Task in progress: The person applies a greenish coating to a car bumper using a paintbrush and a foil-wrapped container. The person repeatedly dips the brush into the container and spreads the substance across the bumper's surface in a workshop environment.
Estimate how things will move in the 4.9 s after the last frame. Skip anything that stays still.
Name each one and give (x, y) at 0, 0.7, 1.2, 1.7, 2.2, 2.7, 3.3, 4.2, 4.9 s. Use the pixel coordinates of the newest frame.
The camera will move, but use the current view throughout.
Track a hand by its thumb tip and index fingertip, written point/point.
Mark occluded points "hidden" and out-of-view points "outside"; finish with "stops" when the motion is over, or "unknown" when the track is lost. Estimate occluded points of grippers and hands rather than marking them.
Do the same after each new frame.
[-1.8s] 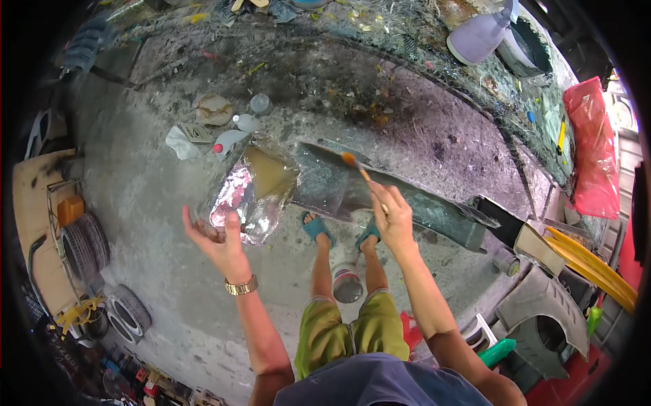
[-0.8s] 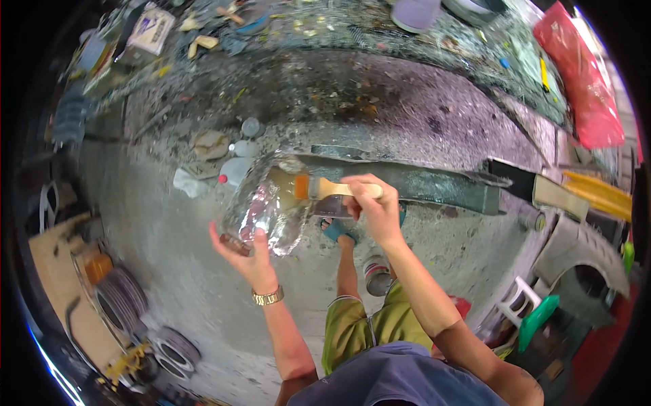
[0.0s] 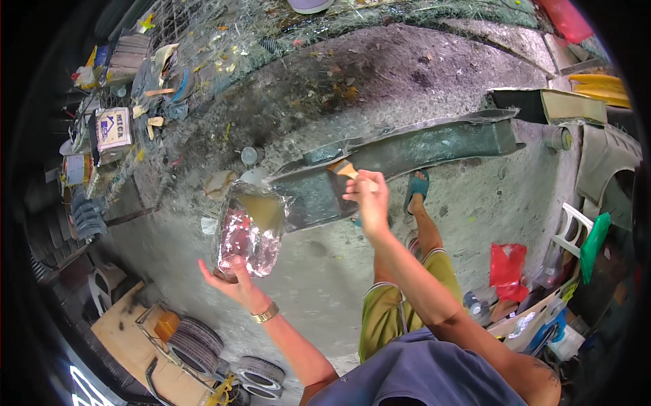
wooden paintbrush with orange bristles: (351, 173) (370, 167) (343, 177) (363, 166) (306, 209) (348, 172) (346, 181) (353, 189) (353, 201)
foil-lined container: (250, 229) (235, 240) (242, 242) (257, 245) (276, 229) (265, 235) (262, 237) (260, 237) (260, 242)
left hand: (234, 259)/(202, 259) (219, 269)/(191, 266) (225, 271)/(196, 267) (242, 270)/(208, 265) (269, 256)/(223, 257) (248, 263)/(211, 261) (245, 264)/(209, 259) (244, 267)/(208, 260) (246, 272)/(207, 268)
right hand: (360, 175)/(359, 172) (388, 166)/(382, 167) (359, 174)/(352, 175) (376, 164)/(371, 164) (314, 212)/(308, 203) (365, 164)/(359, 167) (352, 187)/(348, 181) (368, 185)/(361, 186) (367, 199)/(360, 198)

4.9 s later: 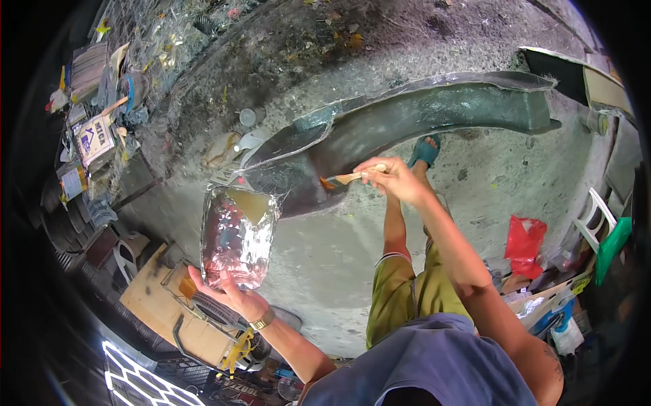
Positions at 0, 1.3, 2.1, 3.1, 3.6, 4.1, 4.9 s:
wooden paintbrush with orange bristles: (348, 178) (276, 199) (360, 163) (364, 162) (357, 170) (392, 140) (378, 121)
foil-lined container: (239, 235) (251, 223) (245, 223) (243, 230) (241, 231) (236, 237) (229, 244)
left hand: (223, 272)/(192, 264) (251, 250)/(202, 250) (229, 255)/(196, 254) (226, 266)/(196, 262) (224, 265)/(194, 263) (217, 270)/(194, 261) (212, 281)/(194, 268)
right hand: (365, 175)/(357, 173) (277, 201)/(275, 192) (371, 153)/(368, 156) (371, 155)/(372, 157) (370, 159)/(366, 162) (400, 133)/(398, 135) (392, 117)/(389, 120)

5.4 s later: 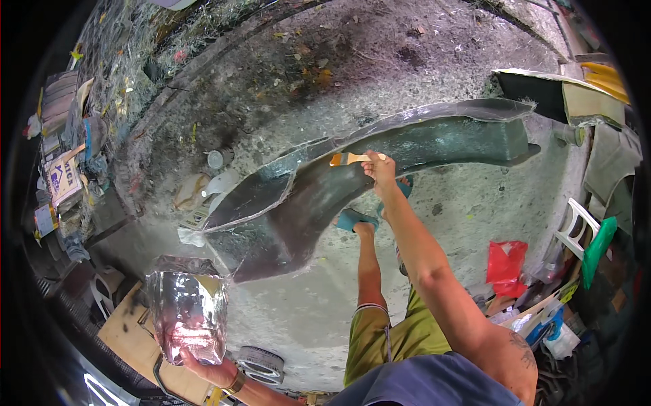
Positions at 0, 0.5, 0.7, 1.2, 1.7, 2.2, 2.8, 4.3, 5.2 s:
wooden paintbrush with orange bristles: (354, 158) (347, 164) (325, 182) (313, 243) (310, 236) (245, 266) (274, 263) (316, 239) (298, 227)
foil-lined container: (189, 310) (195, 311) (200, 313) (203, 312) (213, 299) (199, 297) (191, 302) (189, 307) (188, 307)
left hand: (177, 354)/(171, 335) (179, 354)/(173, 333) (184, 354)/(171, 333) (192, 349)/(167, 339) (208, 327)/(174, 321) (202, 321)/(174, 322) (188, 332)/(169, 331) (179, 344)/(157, 332) (178, 345)/(162, 331)
right hand: (369, 150)/(367, 153) (350, 163)/(348, 165) (331, 183)/(327, 184) (329, 244)/(323, 239) (332, 226)/(323, 223) (261, 251)/(256, 252) (275, 263)/(277, 257) (336, 226)/(330, 227) (298, 235)/(299, 230)

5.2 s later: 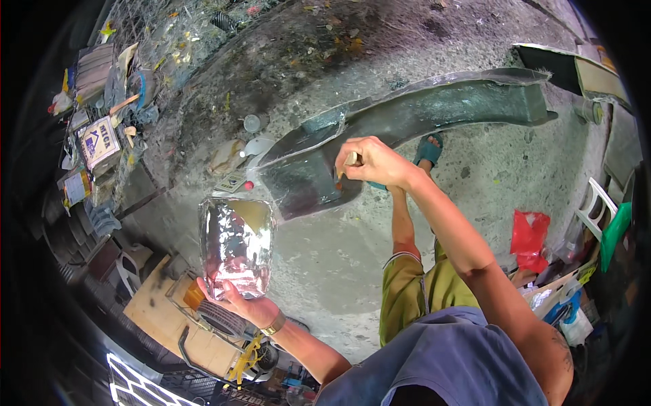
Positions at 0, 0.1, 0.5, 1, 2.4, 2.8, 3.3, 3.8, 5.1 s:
wooden paintbrush with orange bristles: (347, 164) (337, 161) (313, 200) (324, 188) (353, 170) (346, 166) (385, 108) (378, 112) (351, 123)
foil-lined container: (236, 247) (236, 248) (231, 261) (250, 286) (357, 209) (351, 213) (355, 211) (365, 203) (369, 202)
left hand: (223, 285)/(205, 275) (224, 286)/(206, 276) (222, 299)/(201, 298) (250, 315)/(238, 309) (355, 230)/(337, 229) (348, 233)/(333, 231) (355, 235)/(342, 232) (361, 226)/(342, 224) (364, 225)/(343, 226)
right hand: (347, 171)/(347, 167) (345, 160)/(345, 160) (313, 204)/(316, 200) (328, 176)/(331, 179) (357, 172)/(357, 169) (356, 151)/(350, 156) (394, 107)/(386, 103) (390, 114)/(382, 111) (362, 125)/(358, 122)

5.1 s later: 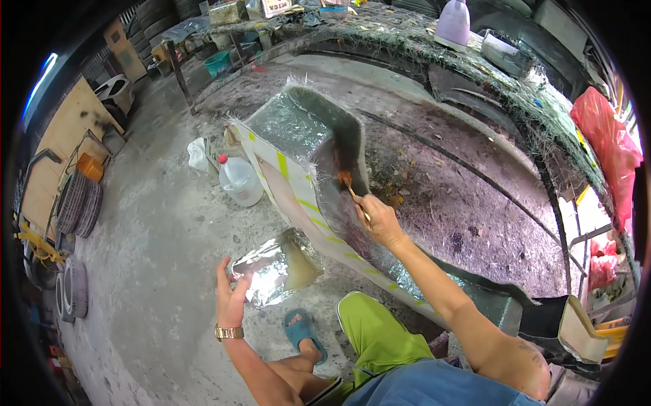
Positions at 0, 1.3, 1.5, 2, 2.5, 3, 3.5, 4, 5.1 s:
wooden paintbrush with orange bristles: (353, 195) (411, 254) (372, 217) (372, 212) (433, 260) (400, 244) (449, 261) (434, 264) (372, 251)
foil-lined container: (277, 268) (302, 275) (303, 270) (299, 275) (300, 280) (297, 278) (308, 280) (308, 282) (237, 299)
left hand: (247, 274)/(228, 257) (266, 275)/(261, 258) (270, 271)/(264, 254) (267, 275)/(260, 255) (267, 279)/(260, 257) (263, 275)/(257, 257) (275, 276)/(268, 255) (276, 278)/(269, 257) (203, 291)/(206, 287)
right hand: (356, 208)/(357, 201) (413, 269)/(407, 259) (378, 220)/(369, 216) (385, 233)/(381, 225) (439, 278)/(440, 272) (406, 253)/(404, 245) (450, 264)/(455, 265) (439, 272)/(437, 266) (378, 254)/(375, 257)

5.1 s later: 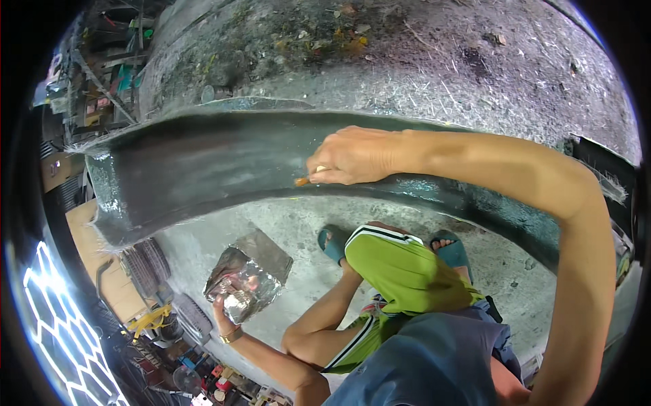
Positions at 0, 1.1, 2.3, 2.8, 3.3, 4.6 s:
wooden paintbrush with orange bristles: (310, 177) (199, 178) (215, 178) (258, 221) (140, 170) (184, 140)
foil-lined container: (248, 275) (254, 256) (257, 249) (258, 235) (245, 236) (252, 253)
left hand: (214, 298)/(220, 285) (231, 276)/(225, 254) (230, 273)/(225, 249) (232, 259)/(219, 244) (219, 267)/(216, 249) (229, 277)/(219, 258)
right hand: (316, 180)/(325, 176) (199, 167)/(204, 169) (218, 150)/(222, 155) (240, 198)/(264, 205) (140, 148)/(145, 148) (197, 147)/(196, 136)

